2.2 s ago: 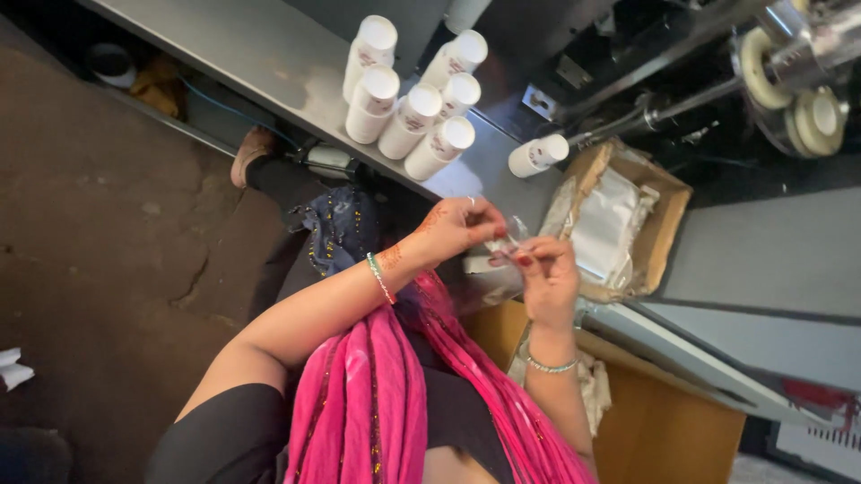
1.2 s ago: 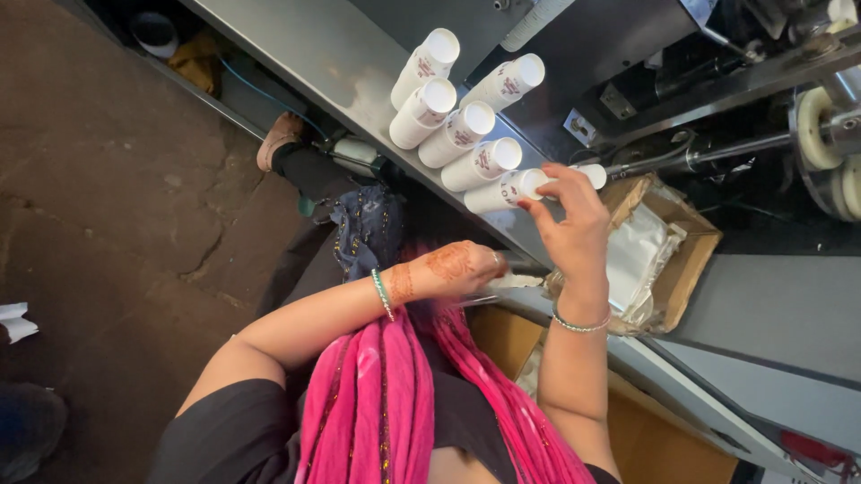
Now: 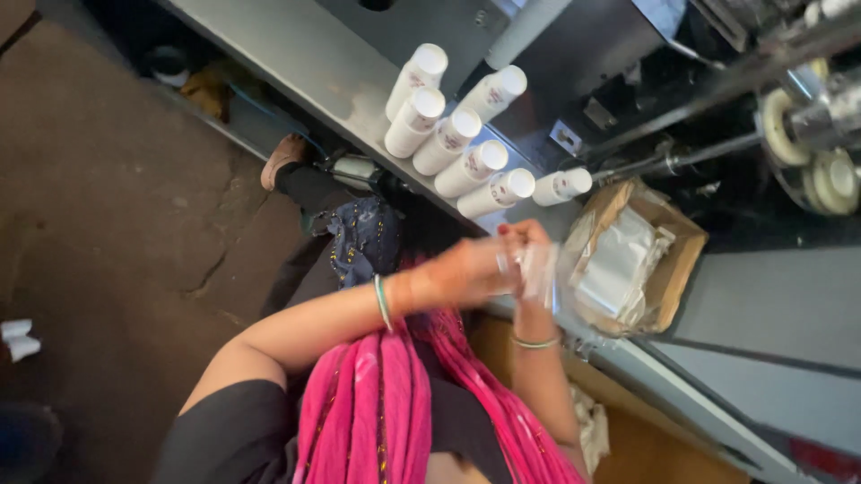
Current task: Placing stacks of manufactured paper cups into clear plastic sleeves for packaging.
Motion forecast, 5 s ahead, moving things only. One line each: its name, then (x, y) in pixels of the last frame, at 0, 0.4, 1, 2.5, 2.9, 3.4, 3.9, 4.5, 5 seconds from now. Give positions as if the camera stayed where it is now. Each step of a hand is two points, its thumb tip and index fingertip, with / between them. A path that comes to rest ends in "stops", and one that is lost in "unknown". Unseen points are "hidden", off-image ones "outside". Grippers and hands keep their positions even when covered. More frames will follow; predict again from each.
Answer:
short stack of white paper cups: (495, 194) (495, 194) (462, 307) hidden hidden hidden hidden hidden hidden
short stack of white paper cups: (491, 95) (491, 95) (491, 95) (491, 95) (491, 95) (494, 105) (496, 203) (503, 201) (503, 201)
clear plastic sleeve: (538, 276) (571, 139) (458, 304) hidden hidden hidden hidden hidden hidden
clear plastic sleeve: hidden hidden hidden (629, 250) (536, 310) (456, 312) (468, 284) (499, 302) (492, 291)
left hand: (510, 263)/(511, 264) (476, 197)/(482, 199) (485, 222)/(492, 215) (508, 275)/(497, 273) (531, 263)/(531, 260) (487, 259)/(466, 270) (470, 265)/(468, 267) (489, 254)/(502, 245) (496, 286)/(485, 282)
right hand: (510, 227)/(513, 233) (537, 177)/(536, 174) (479, 252)/(480, 248) (609, 269)/(615, 268) (559, 302)/(562, 295) (519, 111)/(531, 98) (505, 208)/(527, 190) (520, 279)/(522, 277) (494, 252)/(493, 257)

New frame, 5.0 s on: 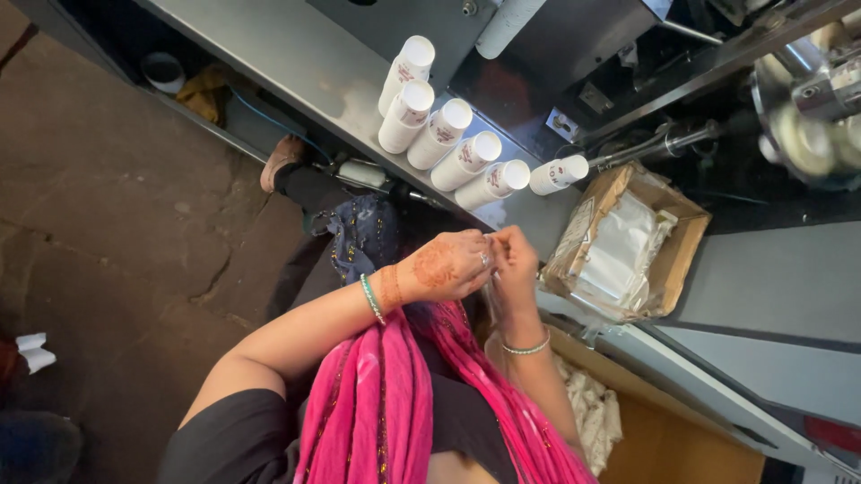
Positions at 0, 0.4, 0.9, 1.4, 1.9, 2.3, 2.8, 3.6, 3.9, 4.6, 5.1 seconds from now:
short stack of white paper cups: (491, 186) (491, 186) (469, 244) (478, 290) (540, 305) hidden hidden hidden hidden hidden hidden
clear plastic sleeve: (490, 276) (542, 223) (478, 259) (480, 283) (538, 304) hidden hidden hidden hidden hidden hidden
long stack of white paper cups: (507, 26) (507, 26) (507, 26) (507, 26) (507, 26) (507, 26) outside (573, 145) (570, 174) (629, 210) (609, 208)
left hand: (493, 270)/(482, 266) (500, 204)/(507, 204) (453, 209)/(454, 206) (499, 247)/(507, 238) (513, 260)/(511, 252) (503, 240)/(499, 239) (464, 219)/(456, 220) (470, 230)/(465, 236) (466, 236)/(466, 241) (485, 224)/(484, 229) (475, 221)/(485, 227)
right hand: (491, 237)/(491, 241) (542, 168)/(544, 168) (489, 201)/(491, 196) (534, 233)/(532, 229) (553, 315)/(564, 307) (616, 269)/(607, 261) outside (539, 186)/(554, 161) (491, 216)/(505, 197) (504, 238)/(527, 215) (517, 253)/(548, 195)

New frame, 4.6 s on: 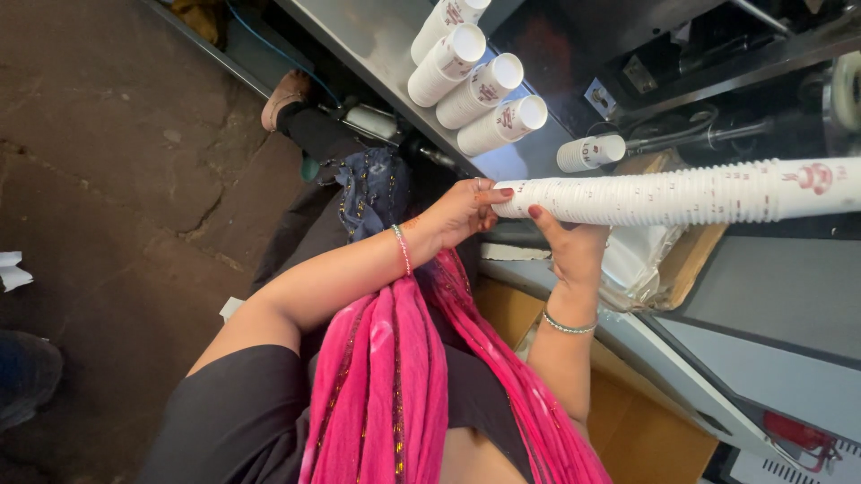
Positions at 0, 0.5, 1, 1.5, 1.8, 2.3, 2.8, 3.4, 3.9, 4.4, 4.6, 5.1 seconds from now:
long stack of white paper cups: (673, 196) (653, 192) (572, 177) (571, 163) (574, 159) (562, 193) (529, 162) (519, 163) (610, 149) (614, 140) stops
clear plastic sleeve: hidden hidden hidden hidden hidden hidden hidden hidden hidden hidden (625, 209) (576, 226)
left hand: (508, 191)/(505, 196) (496, 187)/(505, 195) (471, 192)/(469, 199) (495, 175)/(480, 191) (501, 176)/(489, 186) (486, 176)/(475, 183) (482, 171)/(472, 182) (502, 179)/(488, 197) (490, 191)/(470, 206) (489, 202)/(473, 211) (500, 211)/(484, 219) (538, 196)/(540, 202)
right hand: (532, 209)/(558, 188) (552, 227)/(591, 170) (522, 191)/(555, 153) (510, 184)/(545, 143) (509, 182)/(543, 141) (511, 206)/(533, 168) (493, 192)/(506, 159) (507, 179)/(539, 144) (591, 156)/(622, 139) (613, 227)/(624, 220) (601, 224)/(606, 221) (604, 239)/(598, 234)

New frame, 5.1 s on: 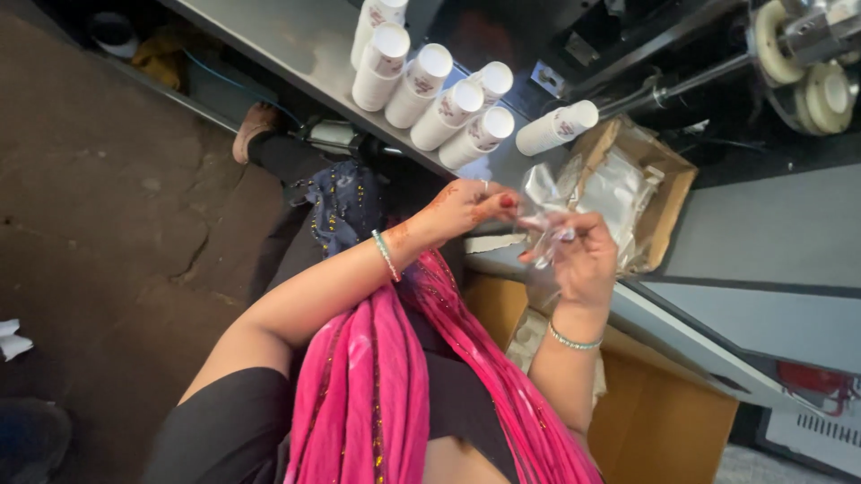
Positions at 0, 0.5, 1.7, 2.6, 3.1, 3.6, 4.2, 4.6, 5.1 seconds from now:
short stack of white paper cups: (476, 138) (476, 138) (476, 138) (460, 232) (474, 270) (564, 314) hidden hidden hidden
clear plastic sleeve: (545, 222) (550, 278) (546, 255) (466, 242) (485, 258) (564, 314) hidden hidden hidden
clear plastic sleeve: hidden hidden hidden hidden hidden hidden (616, 194) (619, 223) (486, 227)
left hand: (505, 198)/(510, 204) (502, 206)/(498, 210) (491, 237)/(478, 242) (440, 194)/(442, 193) (492, 243)/(494, 225) (503, 258)/(506, 253) (494, 246)/(494, 244) (509, 239)/(506, 245) (490, 199)/(484, 200)
right hand: (570, 232)/(565, 227) (540, 238)/(534, 223) (505, 224)/(504, 229) (475, 179)/(475, 172) (552, 200)/(551, 200) (588, 322)/(596, 313) (579, 218)/(592, 203) (603, 239)/(611, 233) (519, 218)/(517, 217)

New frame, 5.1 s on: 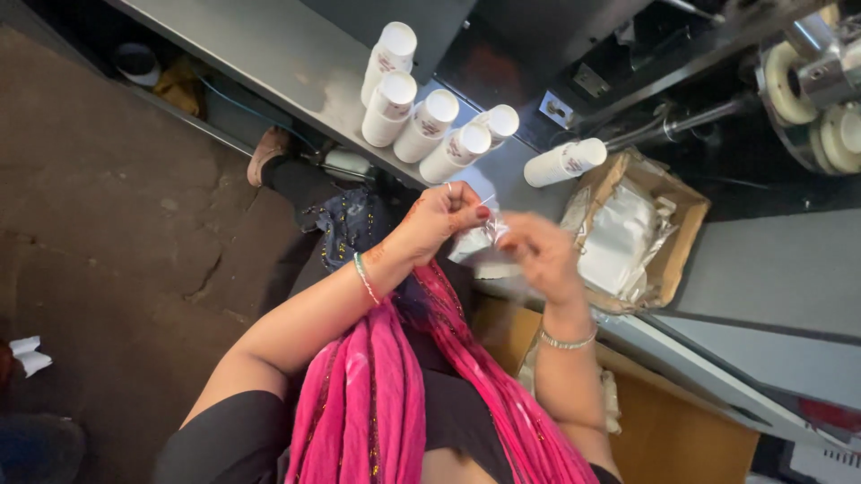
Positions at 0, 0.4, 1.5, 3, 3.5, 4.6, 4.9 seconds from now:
short stack of white paper cups: (494, 126) (502, 136) (476, 169) (482, 166) (484, 191) (481, 306) (612, 327)
clear plastic sleeve: (482, 242) (502, 250) (538, 298) (532, 161) (487, 205) (480, 301) (610, 325)
left hand: (486, 214)/(481, 215) (472, 243)/(468, 241) (483, 233)/(483, 246) (456, 157)/(457, 161) (470, 161)/(473, 158) (542, 298)/(527, 264) (562, 223)/(553, 214)
right hand: (514, 234)/(512, 233) (500, 154)/(513, 137) (498, 243)/(494, 246) (498, 166)/(498, 157) (515, 148)/(517, 146) (546, 315)/(546, 300) (633, 323)/(641, 316)

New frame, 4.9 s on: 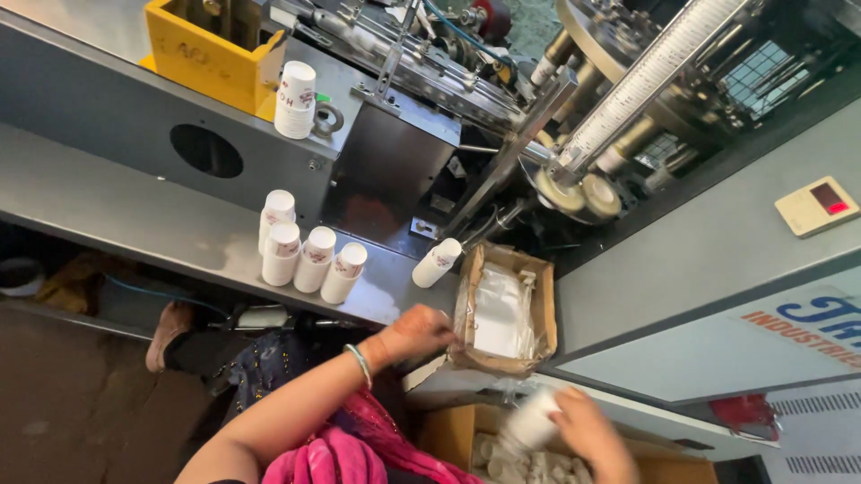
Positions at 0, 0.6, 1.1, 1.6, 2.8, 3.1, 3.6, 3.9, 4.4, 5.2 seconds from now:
long stack of white paper cups: (646, 78) (646, 78) (646, 120) (647, 160) (440, 293) (453, 283) (447, 275) (449, 274) (478, 268) (445, 273)
left hand: (458, 340)/(452, 336) (431, 317)/(429, 315) (434, 311)/(432, 310) (431, 312)/(430, 313) (407, 336)/(394, 308) (398, 331)/(387, 309) (380, 326)/(385, 306) (384, 329)/(395, 305) (387, 329)/(392, 316) (382, 330)/(393, 308)
right hand: (546, 412)/(551, 404) (756, 80)/(753, 87) unknown

